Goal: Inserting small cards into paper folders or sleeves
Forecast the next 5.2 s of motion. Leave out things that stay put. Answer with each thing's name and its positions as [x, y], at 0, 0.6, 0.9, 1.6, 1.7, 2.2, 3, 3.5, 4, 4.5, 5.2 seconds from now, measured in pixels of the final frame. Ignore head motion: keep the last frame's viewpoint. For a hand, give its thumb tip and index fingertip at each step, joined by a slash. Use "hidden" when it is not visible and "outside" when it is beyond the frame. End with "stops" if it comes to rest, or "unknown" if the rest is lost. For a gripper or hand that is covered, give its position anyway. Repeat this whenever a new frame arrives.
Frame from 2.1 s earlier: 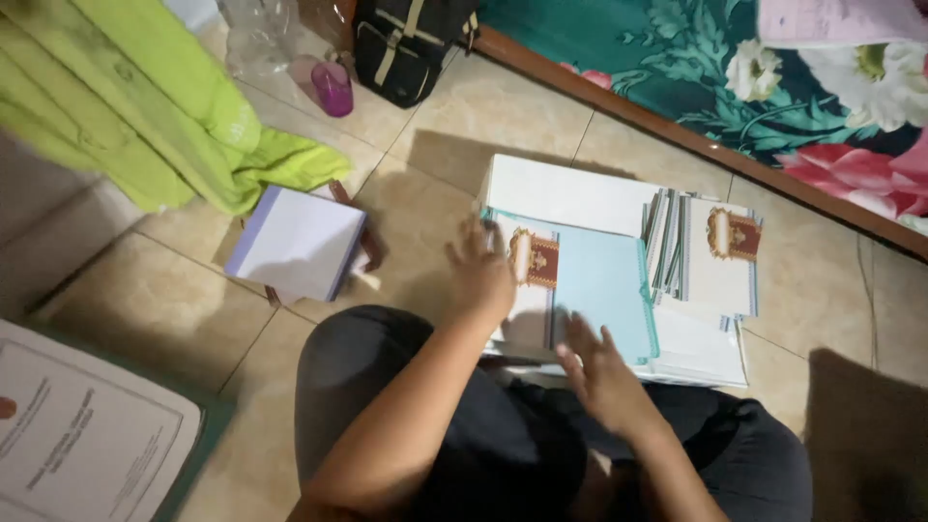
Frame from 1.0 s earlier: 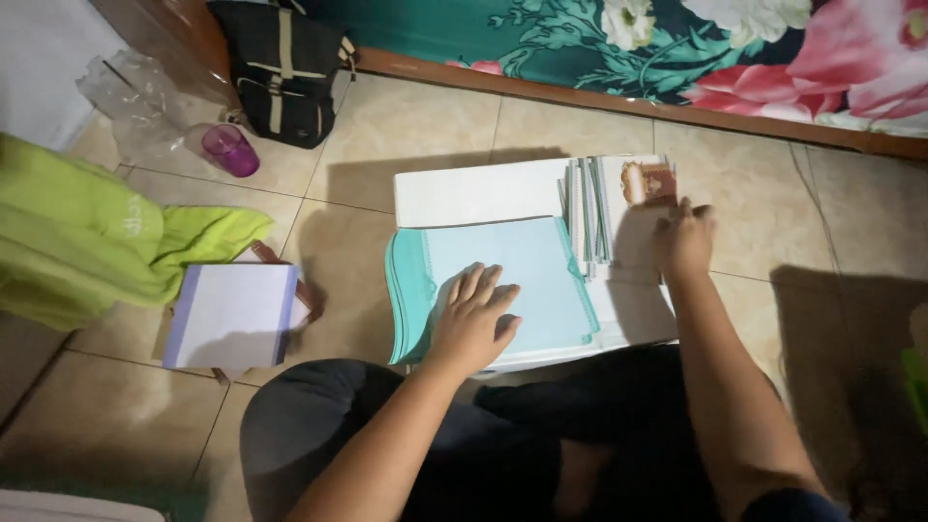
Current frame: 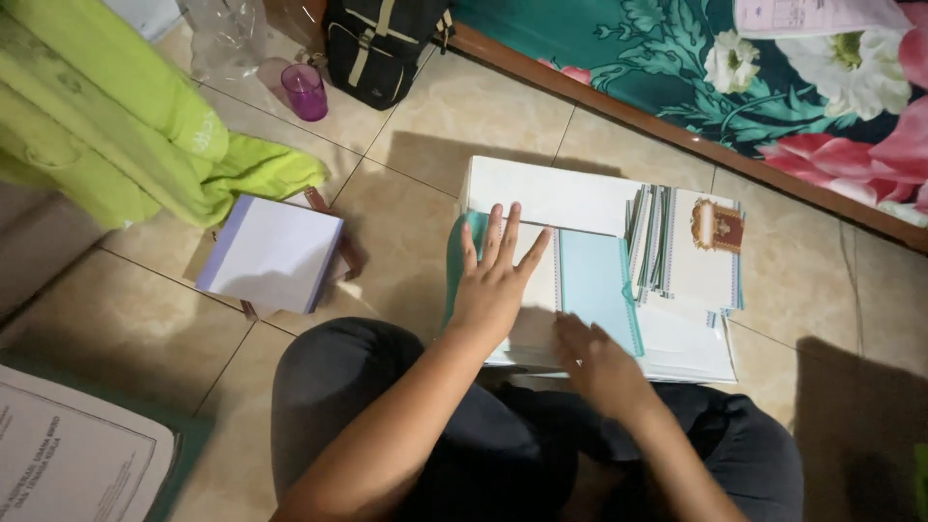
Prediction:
folding invitation card with brown ornament: [531, 290] [529, 288] [529, 293] [538, 288] [539, 290] [511, 281] [497, 304] [539, 308] [700, 252] stops
folding invitation card with brown ornament: [594, 287] [594, 287] [594, 287] [594, 287] [594, 287] [594, 287] [594, 287] [594, 287] [594, 287] [564, 298] [522, 289]
left hand: [512, 285]/[546, 230] [535, 331]/[527, 266] [539, 338]/[527, 268] [539, 338]/[543, 306] [555, 354]/[548, 305] [516, 316]/[528, 284] [503, 293]/[489, 257] [558, 370]/[565, 361] [565, 319]/[568, 285] [554, 305]/[560, 283] [533, 290]/[531, 257]
right hand: [556, 357]/[552, 324] [567, 375]/[557, 336] [563, 296]/[568, 291] [583, 298]/[585, 297] [576, 303]/[581, 288] [535, 312]/[525, 291] [551, 377]/[529, 323] [602, 348]/[593, 352] [722, 284]/[758, 272] [583, 325]/[590, 324] [540, 288]/[550, 248]

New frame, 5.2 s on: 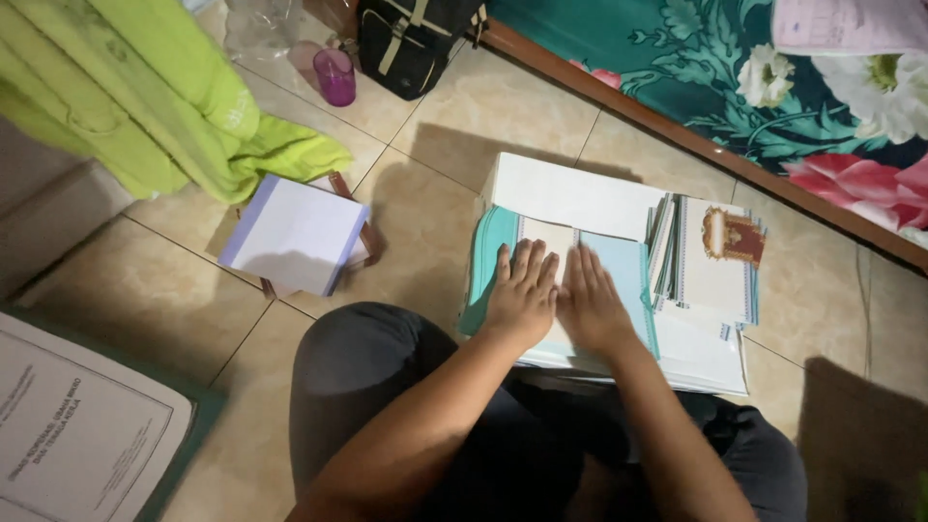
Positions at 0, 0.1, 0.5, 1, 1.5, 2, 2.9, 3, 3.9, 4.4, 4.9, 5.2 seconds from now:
folding invitation card with brown ornament: [548, 287] [548, 288] [541, 296] [586, 281] [533, 289] [530, 288] [734, 248] [741, 282] [732, 270] stops
folding invitation card with brown ornament: [619, 283] [619, 283] [619, 283] [619, 283] [619, 283] [619, 283] [619, 283] [619, 283] [585, 290] [535, 278] [540, 282] [529, 291]
left hand: [556, 291]/[555, 259] [556, 291]/[557, 259] [498, 251]/[463, 226] [545, 296]/[538, 280] [495, 242]/[487, 214] [529, 281]/[536, 253] [608, 337]/[626, 290] [581, 304]/[581, 267] [579, 325]/[579, 281] [543, 223]/[514, 189] [554, 283]/[558, 254] [539, 272]/[533, 235]
right hand: [561, 289]/[574, 251] [567, 341]/[577, 302] [581, 318]/[590, 301] [607, 312]/[624, 291] [519, 351]/[535, 308] [541, 312]/[555, 274] [743, 291]/[745, 275] [746, 308]/[767, 291] [662, 325]/[669, 291] [557, 352]/[567, 309] [569, 262]/[577, 227] [567, 336]/[576, 311]

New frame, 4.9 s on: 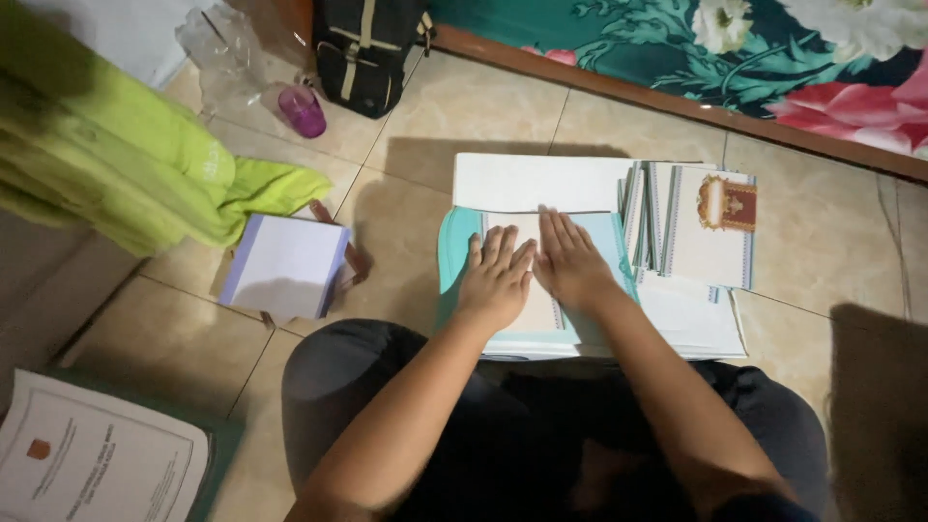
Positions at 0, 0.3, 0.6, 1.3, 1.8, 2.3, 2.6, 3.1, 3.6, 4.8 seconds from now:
folding invitation card with brown ornament: [525, 276] [508, 288] [517, 281] [515, 279] [519, 283] [545, 259] [489, 262] [492, 274] [492, 271] [711, 233]
folding invitation card with brown ornament: [602, 246] [602, 246] [602, 246] [602, 246] [602, 246] [602, 246] [602, 246] [602, 246] [602, 246] [551, 282]
left hand: [530, 275]/[533, 246] [511, 267]/[501, 233] [464, 254]/[436, 237] [492, 285]/[471, 251] [537, 381]/[521, 279] [572, 301]/[560, 274] [496, 233]/[469, 236] [495, 273]/[495, 243] [478, 243]/[464, 239] [568, 327]/[558, 280]
right hand: [540, 252]/[545, 216] [548, 325]/[557, 298] [531, 300]/[559, 265] [542, 277]/[575, 256] [551, 264]/[563, 260] [614, 245]/[582, 240] [484, 329]/[504, 280] [499, 255]/[508, 217] [503, 343]/[518, 304] [616, 311]/[648, 283]

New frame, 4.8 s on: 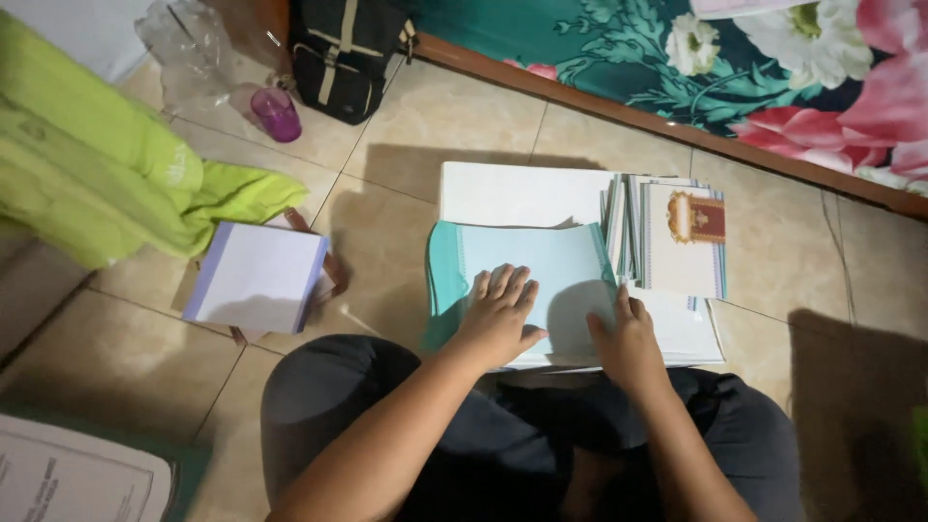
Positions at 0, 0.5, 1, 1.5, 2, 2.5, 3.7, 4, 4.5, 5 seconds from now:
folding invitation card with brown ornament: [529, 287] [518, 289] [498, 295] [494, 298] [503, 296] [497, 291] [465, 291] [456, 291] [546, 273] [673, 236]
left hand: [547, 332]/[537, 285] [535, 326]/[535, 286] [519, 299]/[511, 265] [509, 296]/[510, 261] [506, 297]/[511, 253] [529, 345]/[523, 294] [477, 278]/[479, 248] [466, 276]/[473, 245] [497, 257]/[492, 247] [556, 324]/[554, 285]
right hand: [592, 315]/[621, 287] [587, 297]/[553, 283] [529, 288]/[529, 268] [534, 326]/[550, 298] [532, 286]/[548, 284] [547, 292]/[557, 293] [480, 275]/[484, 237] [511, 388]/[493, 327] [543, 319]/[592, 273] [687, 270]/[700, 248]

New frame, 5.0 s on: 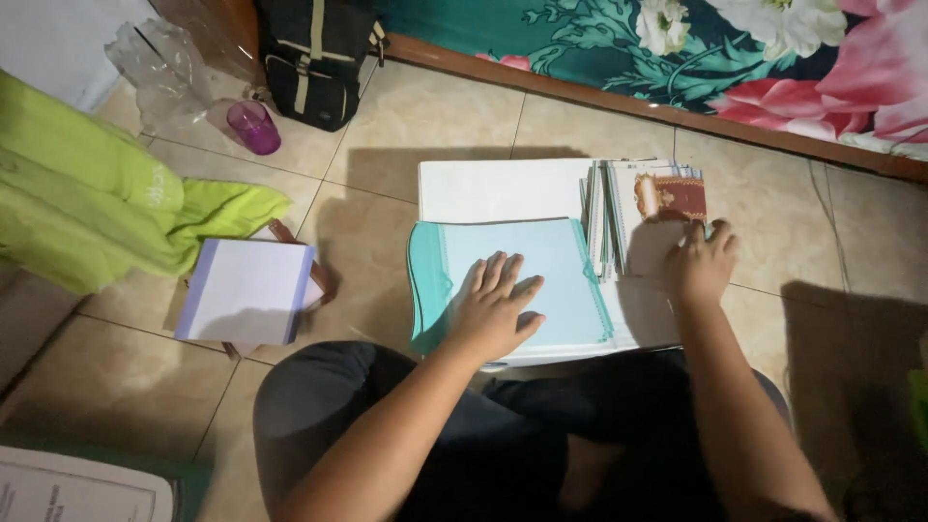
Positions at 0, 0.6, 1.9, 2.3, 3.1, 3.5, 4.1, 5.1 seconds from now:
folding invitation card with brown ornament: [515, 283] [513, 284] [490, 290] [485, 291] [499, 282] [515, 275] [487, 292] [526, 277]
left hand: [543, 319]/[541, 280] [534, 316]/[519, 271] [485, 304]/[492, 269] [474, 299]/[451, 249] [528, 339]/[527, 321] [512, 330]/[509, 317] [499, 307]/[496, 261] [559, 360]/[561, 344]
right hand: [678, 255]/[691, 232] [602, 306]/[607, 272] [516, 301]/[509, 263] [532, 325]/[546, 290] [530, 306]/[542, 279] [531, 287]/[533, 281] [510, 300]/[509, 264] [573, 312]/[570, 308]

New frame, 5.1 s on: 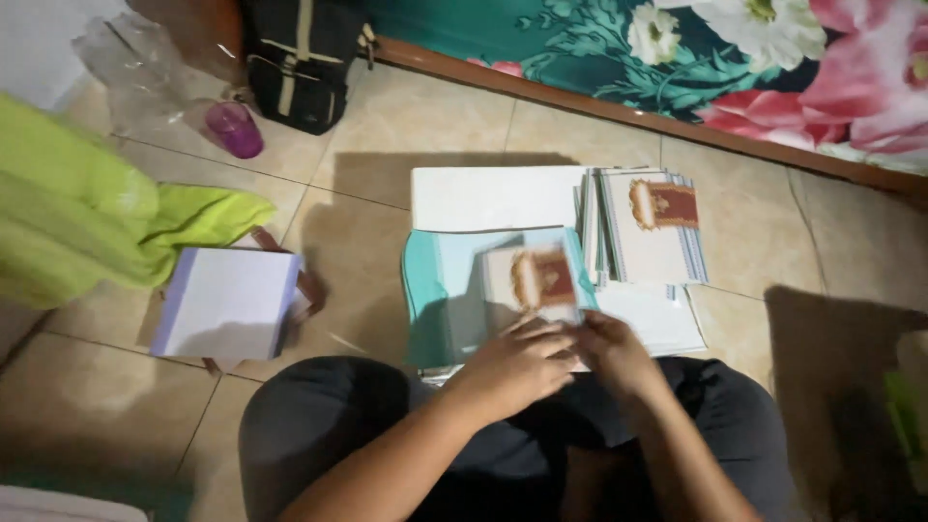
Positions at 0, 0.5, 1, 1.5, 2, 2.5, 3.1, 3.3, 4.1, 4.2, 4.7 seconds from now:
folding invitation card with brown ornament: [534, 290] [667, 242] stops
folding invitation card with brown ornament: [471, 283] [471, 283] [471, 283] [471, 283] [534, 299] [539, 297] [494, 307] [492, 303] [487, 309] [488, 304] [535, 291]
left hand: [569, 373]/[569, 358] [523, 308]/[525, 283] [522, 309]/[526, 292] [536, 321]/[529, 287] [547, 336]/[528, 288] [539, 326]/[524, 290] [506, 304]/[506, 262] [506, 298]/[502, 261] [519, 381]/[510, 320] [523, 363]/[511, 332] [520, 355]/[519, 319]
right hand: [579, 325]/[575, 320] [669, 270]/[678, 234] [441, 452]/[402, 378] [590, 334]/[611, 310] [607, 315]/[615, 290] [583, 320]/[579, 304] [515, 307]/[511, 275] [516, 290]/[507, 251] [555, 316]/[553, 296] [553, 320]/[554, 300] [594, 315]/[589, 290]

